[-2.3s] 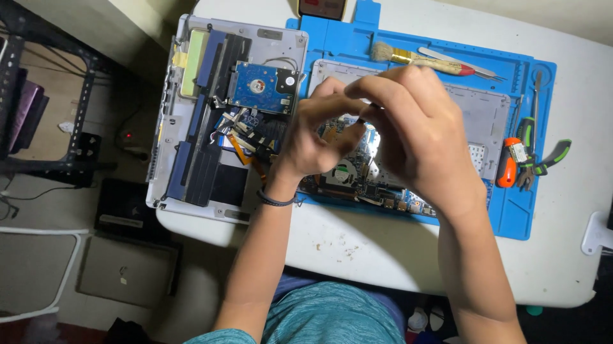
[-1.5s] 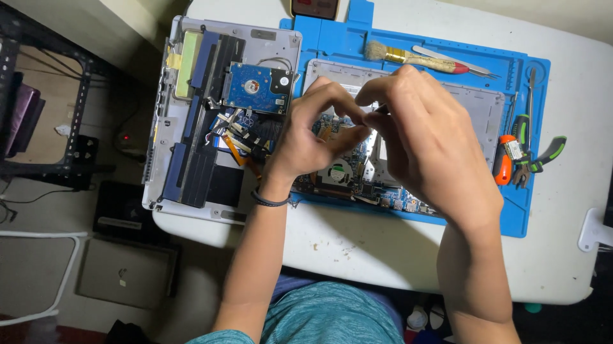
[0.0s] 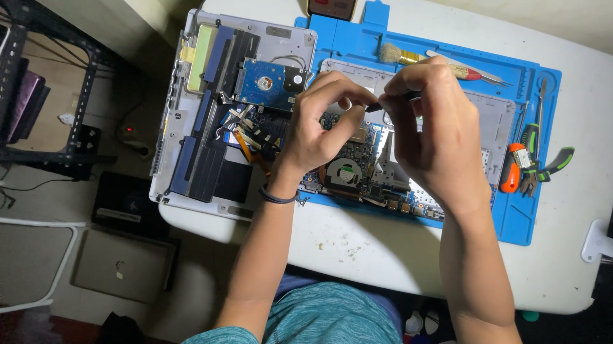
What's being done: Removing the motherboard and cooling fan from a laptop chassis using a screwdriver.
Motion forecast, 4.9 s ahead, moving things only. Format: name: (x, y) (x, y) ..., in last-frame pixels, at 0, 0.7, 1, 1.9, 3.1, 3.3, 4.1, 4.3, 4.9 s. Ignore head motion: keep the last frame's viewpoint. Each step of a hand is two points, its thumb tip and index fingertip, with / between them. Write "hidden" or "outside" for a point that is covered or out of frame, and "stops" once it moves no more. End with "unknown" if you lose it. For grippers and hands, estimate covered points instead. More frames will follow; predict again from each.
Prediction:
black precision screwdriver with blue cap: (381, 105) (372, 82) (365, 73) (374, 65) (375, 63) (379, 66) (381, 73) (380, 76) (384, 85)
left hand: (363, 108)/(375, 104) (318, 82)/(335, 73) (319, 86)/(334, 81) (324, 88)/(339, 85) (325, 90)/(340, 88) (327, 89)/(341, 88) (327, 89)/(343, 92) (327, 90)/(343, 90) (324, 81)/(345, 90)
right hand: (394, 91)/(398, 90) (372, 55)/(382, 20) (370, 54)/(382, 12) (389, 38)/(396, 6) (392, 45)/(395, 9) (389, 41)/(400, 19) (397, 54)/(397, 32) (380, 52)/(401, 36) (414, 81)/(397, 63)

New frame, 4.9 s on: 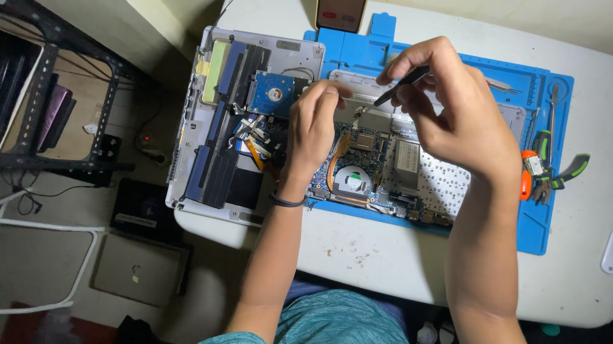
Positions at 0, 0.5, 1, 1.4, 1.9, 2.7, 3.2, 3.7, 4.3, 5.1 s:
black precision screwdriver with blue cap: (387, 96) (385, 96) (388, 98) (382, 112) (368, 120) (366, 121) (364, 116) (357, 134) (363, 124) (368, 124)
left hand: (331, 92)/(351, 99) (331, 94)/(352, 105) (331, 94)/(352, 105) (330, 95)/(351, 104) (330, 93)/(350, 104) (354, 119)/(362, 127) (332, 96)/(350, 114) (328, 95)/(347, 106) (332, 94)/(350, 109) (335, 94)/(353, 109)
right hand: (416, 91)/(399, 75) (384, 90)/(407, 76) (400, 83)/(408, 76) (394, 93)/(410, 89) (373, 104)/(384, 99) (377, 119)/(366, 118) (353, 119)/(365, 111) (389, 145)/(354, 132) (347, 138)/(375, 112) (368, 113)/(386, 110)

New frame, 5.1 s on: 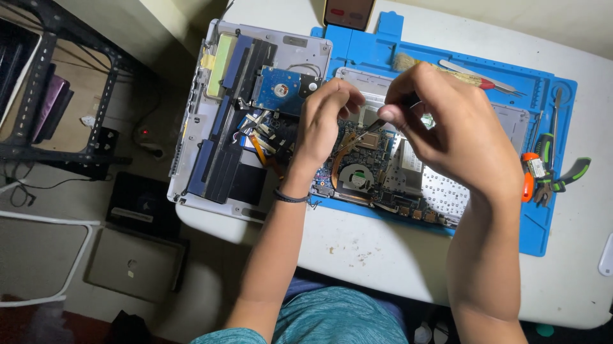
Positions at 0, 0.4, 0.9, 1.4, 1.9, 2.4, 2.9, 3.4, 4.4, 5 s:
black precision screwdriver with blue cap: (380, 121) (384, 123) (425, 104) (404, 68) (407, 69) (408, 71) stops
left hand: (345, 91)/(362, 107) (346, 92)/(362, 107) (374, 112)/(393, 110) (373, 101)/(383, 115) (378, 99)/(389, 113) stops
right hand: (381, 110)/(399, 107) (385, 112)/(399, 105) (442, 86)/(456, 79) (402, 156)/(405, 154) (382, 190)/(385, 184) (379, 192)/(386, 188) (380, 192)/(385, 187) (384, 192)/(388, 189) stops

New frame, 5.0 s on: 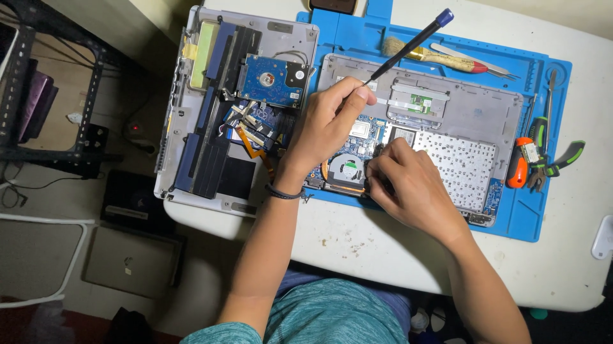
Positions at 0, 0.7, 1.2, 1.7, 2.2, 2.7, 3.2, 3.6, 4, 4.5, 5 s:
black precision screwdriver with blue cap: (395, 59) (387, 56) (384, 55) (421, 106) (414, 116) (410, 121) (383, 106) (388, 103) (399, 109) (401, 109) (371, 115)
left hand: (364, 88)/(375, 102) (358, 86)/(371, 102) (354, 87)/(367, 103) (378, 121)/(400, 120) (367, 116)/(388, 116) (380, 124)/(392, 125) (331, 75)/(349, 85) (340, 79)/(355, 89) stops
right hand: (372, 178)/(374, 176) (360, 185)/(367, 167) (347, 197)/(367, 167) (458, 99)/(455, 92) (437, 110)/(436, 104) (427, 116)/(428, 111) (383, 100)/(409, 65) (398, 85)/(400, 75) (429, 103)/(407, 91) (418, 96)/(419, 93) (385, 105)/(388, 101)

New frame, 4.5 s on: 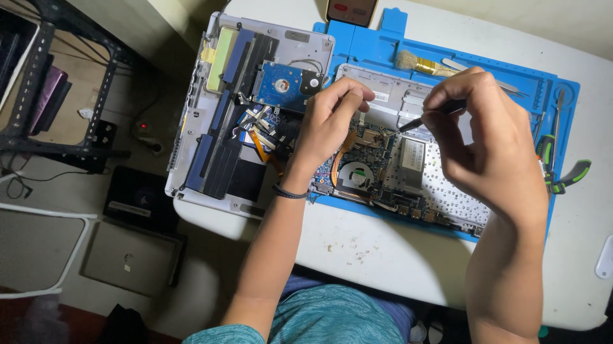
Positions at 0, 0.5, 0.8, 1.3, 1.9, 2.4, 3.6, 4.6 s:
black precision screwdriver with blue cap: (418, 121) (389, 126) (384, 130) (391, 133) (396, 133) (415, 109) (409, 115) (427, 128)
left hand: (357, 92)/(372, 103) (357, 91)/(372, 103) (355, 92)/(370, 102) (357, 93)/(372, 102) (357, 93)/(371, 103) (355, 92)/(371, 102) (357, 92)/(371, 103) (390, 121)/(397, 119)
right hand: (435, 110)/(437, 107) (402, 116)/(407, 113) (413, 123)/(401, 123) (388, 127)/(408, 128) (415, 131)/(418, 123) (437, 103)/(450, 99) (435, 115)/(428, 110) (441, 139)/(435, 125)

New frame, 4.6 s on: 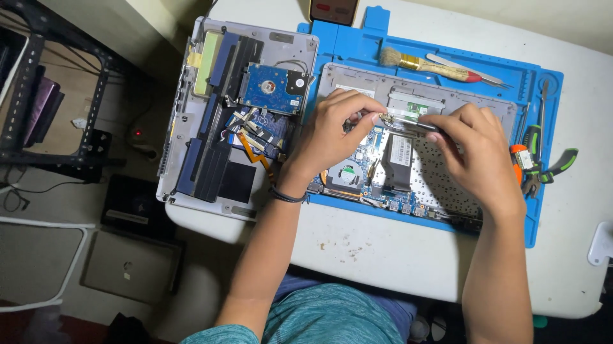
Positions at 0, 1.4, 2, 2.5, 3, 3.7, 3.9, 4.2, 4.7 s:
black precision screwdriver with blue cap: (412, 122) hidden (398, 123) stops
laptop cooling fan with copper heat pipe: (345, 175) (345, 175) (342, 174) (346, 175) (346, 173) (370, 161) (398, 153) (438, 136) (439, 129)
left hand: (376, 117)/(383, 115) (342, 86)/(357, 82) (340, 87)/(357, 85) (342, 87)/(359, 84) (342, 87)/(359, 85) (332, 84)/(340, 62) (336, 87)/(345, 61) (358, 104)/(367, 75) (358, 111)/(383, 96)
right hand: (428, 133)/(422, 119) (370, 142)/(371, 122) (344, 202)/(350, 160) (349, 203)/(353, 160) (350, 199)/(355, 158) (365, 186)/(383, 147) (406, 181)/(406, 134) (471, 156)/(412, 131) (478, 141)/(412, 124)

